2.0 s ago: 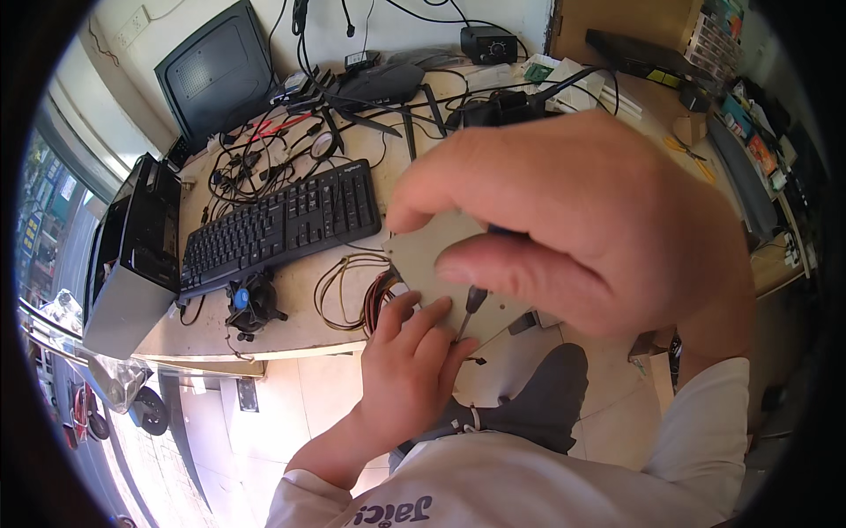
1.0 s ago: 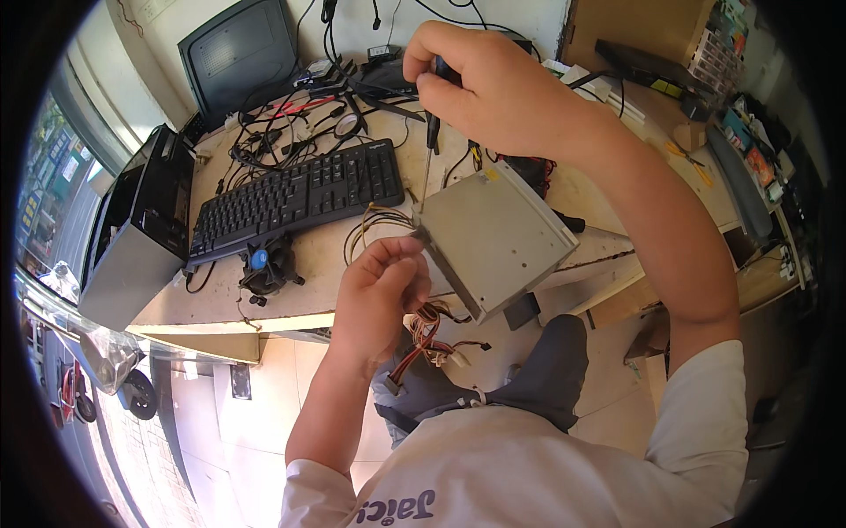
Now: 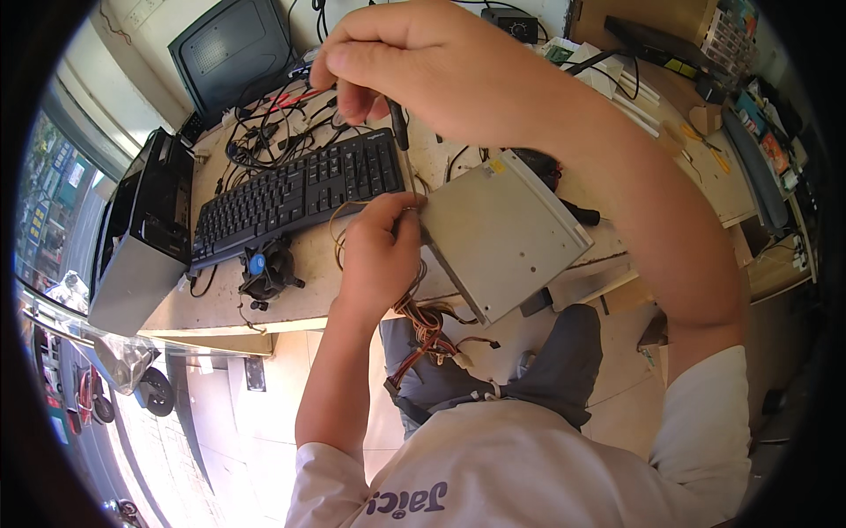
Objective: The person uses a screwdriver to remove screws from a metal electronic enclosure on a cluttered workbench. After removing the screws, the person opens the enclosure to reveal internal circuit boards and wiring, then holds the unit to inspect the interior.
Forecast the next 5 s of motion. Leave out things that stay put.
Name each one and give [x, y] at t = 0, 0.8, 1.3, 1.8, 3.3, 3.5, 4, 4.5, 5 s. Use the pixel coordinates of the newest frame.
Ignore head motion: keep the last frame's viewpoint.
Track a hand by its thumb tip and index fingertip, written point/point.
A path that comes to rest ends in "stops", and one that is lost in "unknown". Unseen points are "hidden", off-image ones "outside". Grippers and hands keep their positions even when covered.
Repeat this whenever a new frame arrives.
black and blue handled screwdriver: [398, 121] [376, 119] [379, 140] [386, 116] [373, 113] [379, 118] [378, 119] [386, 125] [393, 125]
left hand: [408, 211]/[416, 198] [443, 225]/[419, 206] [441, 229]/[418, 207] [439, 224]/[415, 204] [414, 197]/[418, 181] [395, 191]/[403, 178] [408, 215]/[411, 208] [422, 207]/[415, 206] [434, 203]/[420, 208]
right hand: [358, 46]/[385, 72] [319, 20]/[318, 81] [326, 44]/[337, 110] [327, 29]/[347, 82] [351, 100]/[346, 100] [342, 88]/[351, 93] [358, 82]/[357, 103] [346, 99]/[351, 99] [366, 99]/[365, 88]

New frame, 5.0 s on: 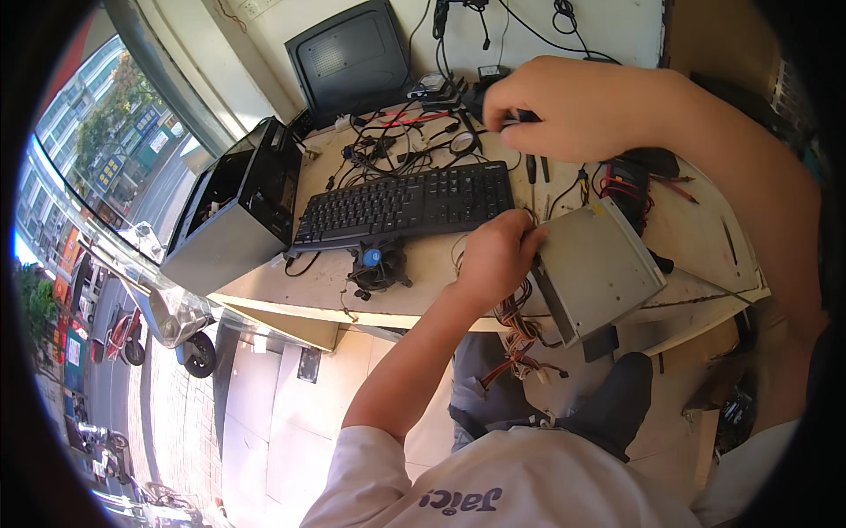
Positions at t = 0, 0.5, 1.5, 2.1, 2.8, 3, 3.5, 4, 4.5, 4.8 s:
black and blue handled screwdriver: [530, 161] [536, 162] [531, 166] [621, 131] [619, 134] [616, 135] [615, 134] [615, 132] [602, 122] [599, 120]
left hand: [541, 233]/[529, 235] [539, 238]/[528, 236] [523, 234]/[520, 227] [555, 197]/[561, 198] [601, 183]/[595, 181] [601, 185]/[593, 181] [595, 184]/[590, 185] [600, 187]/[593, 187] [591, 191]/[587, 188] [588, 190]/[586, 187]
right hand: [515, 137]/[509, 126] [524, 138]/[518, 138] [526, 126]/[511, 123] [613, 49]/[592, 41] [609, 55]/[592, 66] [608, 54]/[590, 67] [612, 48]/[596, 69] [609, 44]/[590, 74] [591, 84]/[595, 88] [581, 85]/[583, 93]

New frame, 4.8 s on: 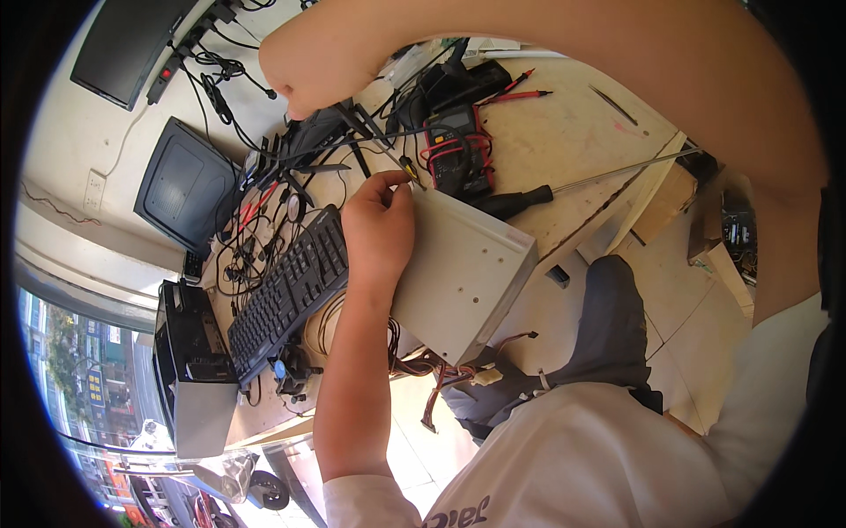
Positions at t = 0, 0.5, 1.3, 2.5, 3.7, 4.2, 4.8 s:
black and blue handled screwdriver: [353, 119] [358, 119] [363, 132] [374, 115] [433, 136] [457, 171] [506, 155]
left hand: [404, 185]/[405, 180] [413, 190]/[411, 181] [437, 181]/[429, 182] [439, 181]/[430, 179] [385, 164]/[393, 179] [377, 209]/[384, 205] [292, 268]/[304, 253]
right hand: [307, 107]/[319, 110] [307, 99]/[321, 103] [322, 74]/[345, 77] [356, 87]/[354, 75] outside/[393, 17] [458, 40]/[428, 65] outside/[469, 3]

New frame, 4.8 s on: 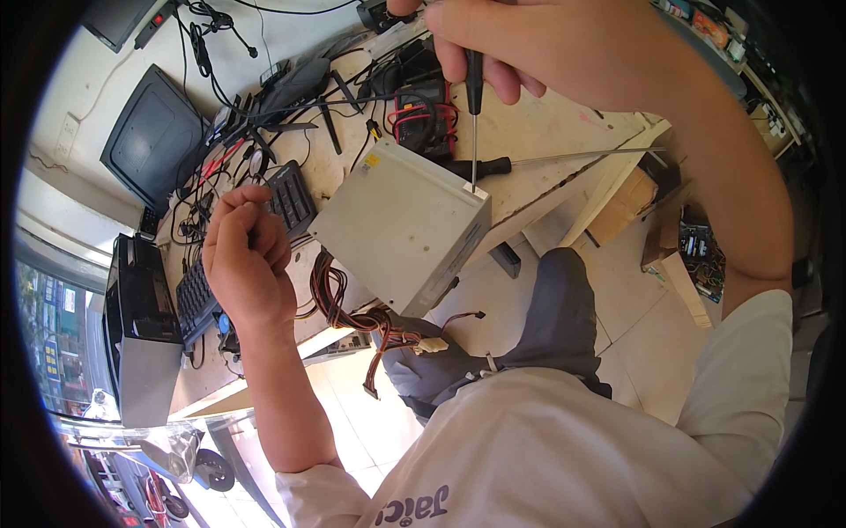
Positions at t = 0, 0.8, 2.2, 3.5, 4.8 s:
black and blue handled screwdriver: [475, 86] [478, 91] [545, 114] [601, 189] [502, 90]
left hand: [248, 205]/[262, 191] [407, 322]/[396, 304] [411, 196]/[419, 175] [420, 194]/[421, 168] [487, 184]/[485, 186]
right hand: outside outside [630, 20]/outside [599, 135]/[574, 224] [392, 110]/[440, 134]

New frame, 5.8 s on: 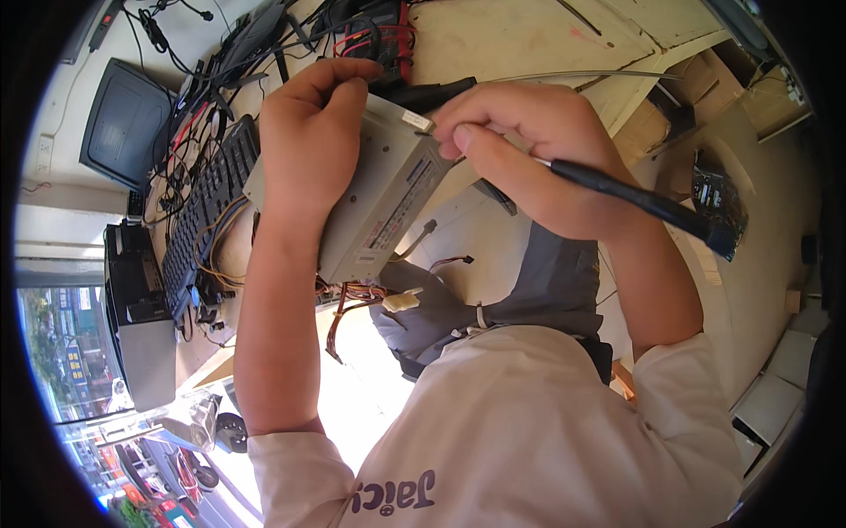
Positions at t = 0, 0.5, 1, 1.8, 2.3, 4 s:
black and blue handled screwdriver: [582, 176] [563, 157] [543, 165] [529, 163] [531, 162] [598, 145]
left hand: [352, 79]/[372, 69] [339, 74]/[356, 63] [335, 69]/[349, 58] [330, 69]/[343, 57] [332, 68]/[344, 55] [349, 96]/[370, 84]
right hand: [473, 141]/[454, 140] [458, 127]/[444, 125] [450, 134]/[428, 123] [443, 131]/[419, 125] [447, 131]/[421, 124] [466, 132]/[452, 129]

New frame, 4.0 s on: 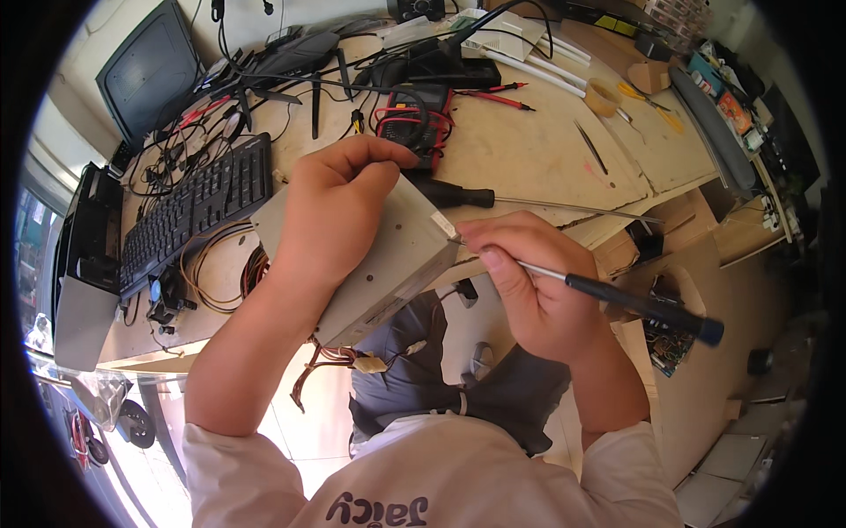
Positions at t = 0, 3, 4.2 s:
black and blue handled screwdriver: [591, 286] [440, 94] [515, 77]
left hand: [389, 171]/[410, 166] [452, 190]/[445, 189] [487, 205]/[470, 195]
right hand: [488, 248]/[476, 241] outside [505, 0]/[496, 14]

